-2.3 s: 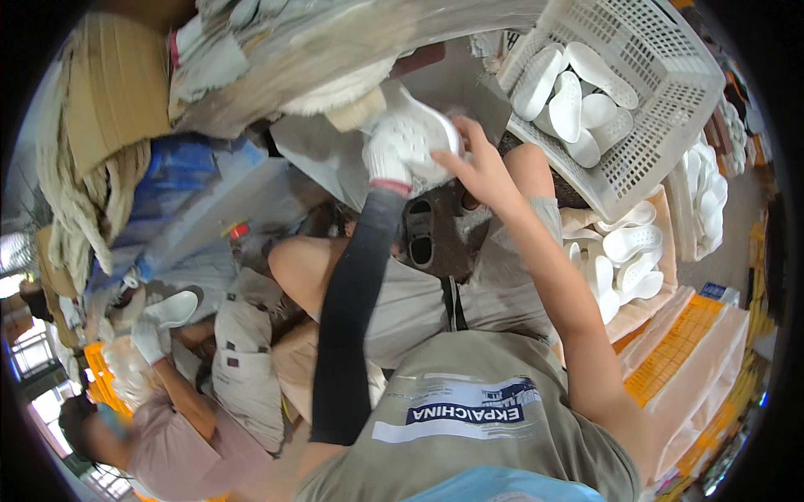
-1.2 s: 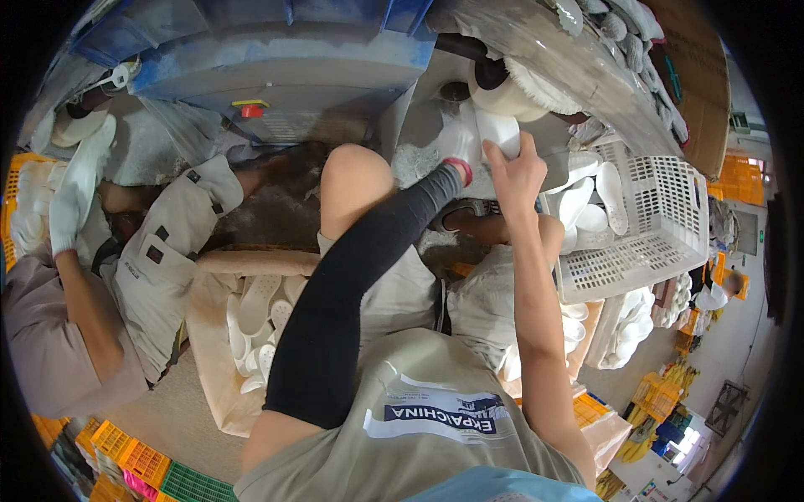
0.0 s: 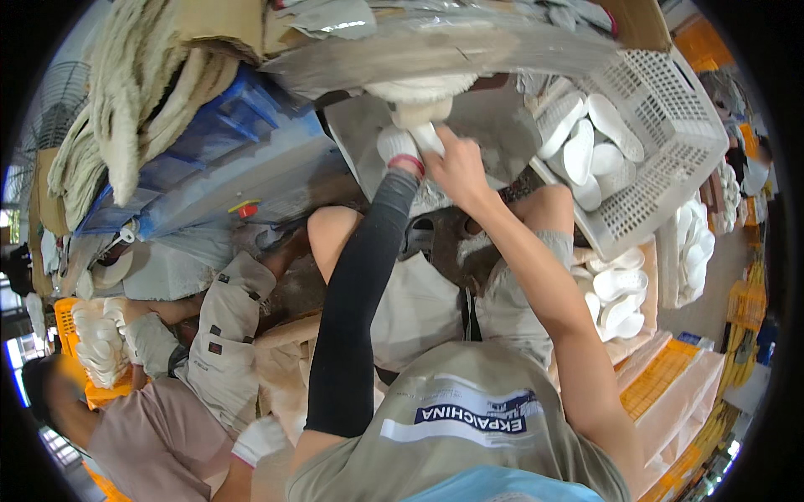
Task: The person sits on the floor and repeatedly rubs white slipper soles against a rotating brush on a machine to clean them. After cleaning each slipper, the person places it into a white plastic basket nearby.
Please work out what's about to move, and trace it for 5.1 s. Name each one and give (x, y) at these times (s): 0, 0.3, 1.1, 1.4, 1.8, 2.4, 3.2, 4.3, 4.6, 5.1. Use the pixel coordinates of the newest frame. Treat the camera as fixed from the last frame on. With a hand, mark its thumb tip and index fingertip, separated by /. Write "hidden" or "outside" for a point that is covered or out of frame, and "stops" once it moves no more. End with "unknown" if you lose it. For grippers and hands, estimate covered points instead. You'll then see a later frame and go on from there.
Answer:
white slipper sole: (426, 137) (444, 174) (469, 202) (424, 152) (436, 180) hidden hidden hidden hidden hidden
white slipper sole: (578, 151) (578, 151) (578, 151) (578, 151) (578, 151) (578, 151) (592, 198) (456, 177) (464, 128) (441, 178)
left hand: (404, 114)/(417, 106) (415, 144)/(418, 138) (392, 132)/(414, 127) (371, 121)/(398, 116) (376, 135)/(408, 126) (546, 190)/(547, 187) (590, 204)/(570, 160) (434, 122)/(435, 122) (439, 105)/(446, 107) (440, 136)/(437, 139)
right hand: (432, 156)/(441, 145) (452, 212)/(457, 196) (476, 216)/(466, 181) (449, 163)/(454, 151) (466, 210)/(472, 182) (585, 182)/(588, 183) (639, 177)/(647, 164) (469, 127)/(476, 112) (512, 152)/(516, 130) (461, 124)/(468, 110)

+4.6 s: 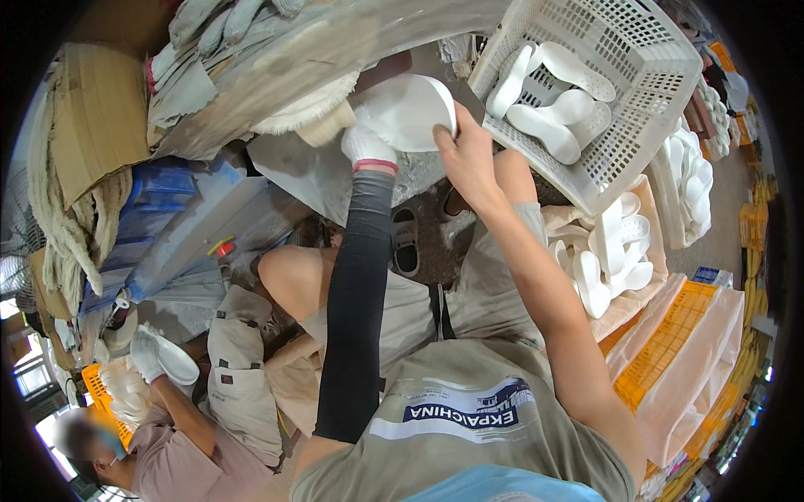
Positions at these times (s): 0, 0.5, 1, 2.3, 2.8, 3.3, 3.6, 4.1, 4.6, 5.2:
white slipper sole: (404, 115) (395, 172) (405, 123) (406, 112) (415, 157) (418, 180) (457, 136) (411, 190) (381, 132) (410, 190)
left hand: (367, 102)/(377, 101) (374, 134)/(376, 135) (383, 114)/(400, 105) (354, 122)/(373, 108) (357, 142)/(377, 124) (369, 152)/(393, 133) (401, 110)/(426, 95) (350, 153)/(386, 136) (355, 131)/(372, 120) (318, 146)/(338, 134)
right hand: (444, 132)/(445, 106) (387, 117)/(394, 100) (442, 145)/(447, 109) (373, 142)/(394, 121) (422, 214)/(415, 194) (447, 247)/(415, 220) (488, 219)/(470, 195) (439, 253)/(405, 224) (360, 147)/(369, 131) (427, 215)/(427, 197)

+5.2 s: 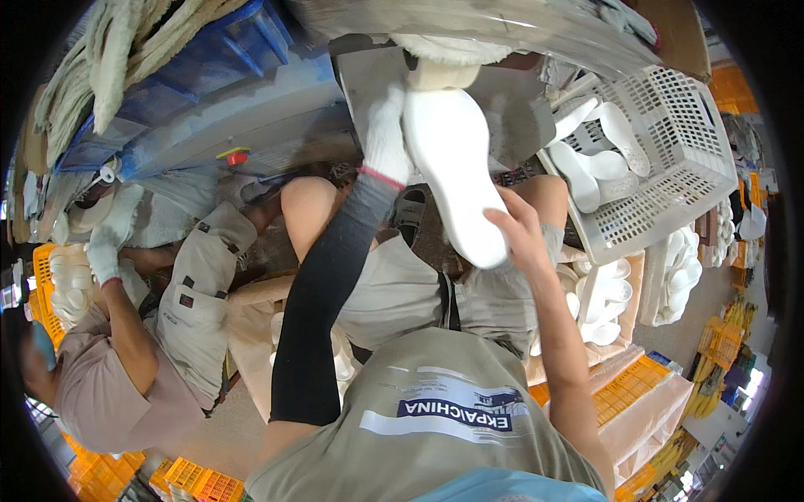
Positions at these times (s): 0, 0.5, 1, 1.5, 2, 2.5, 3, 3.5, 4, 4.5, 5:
white slipper sole: (456, 173) (451, 173) (494, 198) (441, 171) (574, 272) hidden hidden hidden hidden hidden hidden
white slipper sole: (574, 176) (574, 176) (574, 176) (574, 176) (574, 176) (569, 163) (497, 157) (455, 90) (477, 148) (464, 97) (458, 129)
left hand: (402, 91)/(423, 90) (382, 89)/(413, 83) (469, 153)/(450, 120) (388, 87)/(411, 82) (444, 140)/(472, 156) (438, 161)/(449, 179) (501, 145)/(505, 137) (415, 79)/(420, 79) (454, 88)/(461, 88) (423, 75)/(435, 78) (453, 91)/(454, 88)
right hand: (483, 202)/(481, 186) (472, 197)/(472, 165) (513, 187)/(510, 166) (450, 151)/(459, 132) (593, 295)/(594, 275) (580, 187)/(587, 183) (542, 197)/(558, 166) (487, 97)/(494, 96) (493, 116)/(506, 105) (501, 111)/(505, 91) (471, 121)/(484, 95)

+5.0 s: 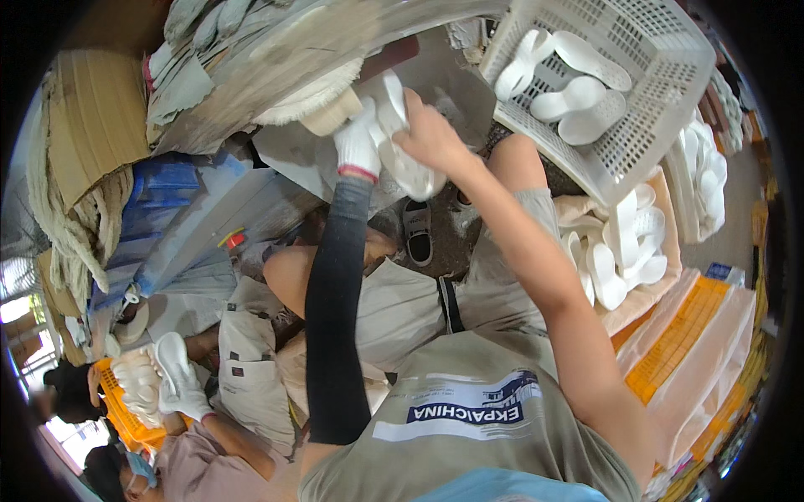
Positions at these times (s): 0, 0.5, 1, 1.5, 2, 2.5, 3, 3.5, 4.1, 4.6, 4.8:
white slipper sole: (402, 138) (455, 191) (473, 189) (410, 148) (417, 129) (411, 100) (427, 138) (390, 134) (433, 180) (440, 186) (425, 163)
left hand: (376, 107)/(378, 102) (453, 175)/(445, 140) (429, 151)/(398, 129) (408, 141)/(412, 144) (374, 116)/(393, 96) (373, 110)/(391, 94) (370, 119)/(392, 105) (347, 122)/(375, 105) (340, 130)/(364, 113) (338, 138)/(362, 123) (361, 127)/(378, 112)
right hand: (402, 128)/(405, 96) (476, 169)/(468, 132) (477, 195)/(474, 182) (440, 204)/(431, 176) (387, 183)/(397, 154) (392, 130)/(405, 111) (409, 184)/(414, 157) (394, 175)/(398, 161) (410, 202)/(399, 158) (468, 235)/(461, 204) (463, 183)/(437, 190)

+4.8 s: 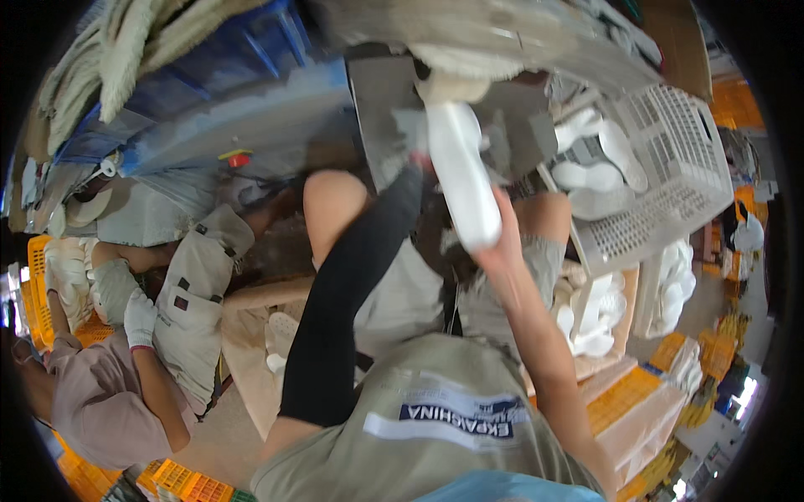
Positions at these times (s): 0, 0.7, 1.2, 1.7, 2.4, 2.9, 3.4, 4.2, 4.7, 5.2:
white slipper sole: (462, 173) (439, 201) (450, 179) (513, 238) (576, 338) (576, 338) (576, 338) (576, 338) (576, 338) hidden
white slipper sole: (587, 177) (587, 177) (587, 177) (587, 177) (589, 156) (504, 167) (458, 111) (478, 110) (491, 155) (480, 162)
left hand: (438, 113)/(457, 109) (429, 127)/(437, 116) (406, 110)/(430, 102) (529, 174)/(527, 169) (558, 193)/(553, 177) (484, 152)/(496, 150) (435, 114)/(416, 109) (434, 104)/(421, 101) (463, 155)/(466, 143) (465, 126)/(455, 123)
right hand: (506, 206)/(477, 201) (472, 224)/(468, 205) (490, 210)/(476, 185) (586, 231)/(583, 209) (595, 157)/(601, 163) (544, 225)/(558, 180) (487, 106)/(497, 100) (511, 127)/(510, 111) (503, 177)/(506, 150) (478, 215)/(493, 185)

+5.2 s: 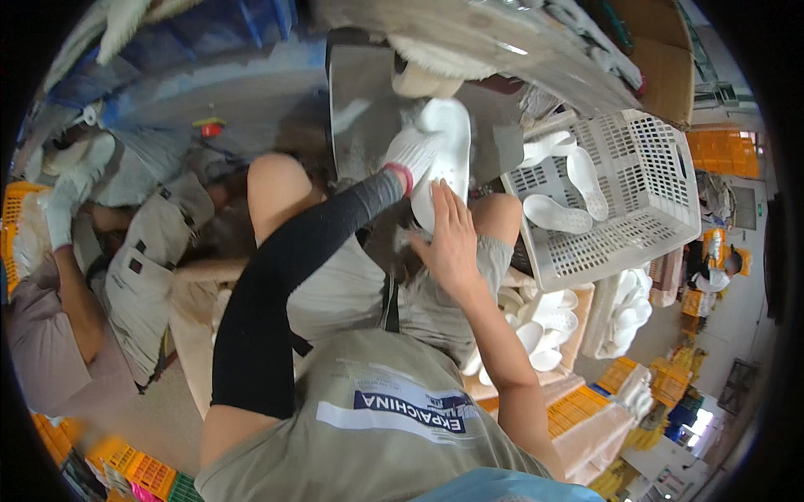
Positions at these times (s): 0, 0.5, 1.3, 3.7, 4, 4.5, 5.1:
white slipper sole: (442, 161) (456, 134) (453, 159) (515, 332) stops
white slipper sole: (543, 148) hidden hidden (581, 176) (499, 155) (441, 106) (477, 121)
left hand: (435, 126)/(426, 123) (429, 106)/(447, 108) (430, 98)/(435, 97) (534, 173)/(531, 168) (447, 125)/(468, 124) (396, 107)/(376, 98) (432, 86)/(436, 92)
right hand: (432, 212)/(451, 184) (426, 166)/(461, 153) (427, 157)/(448, 123) (538, 205)/(544, 204) (496, 214)/(524, 185) (459, 110)/(465, 109) (487, 155)/(500, 137)

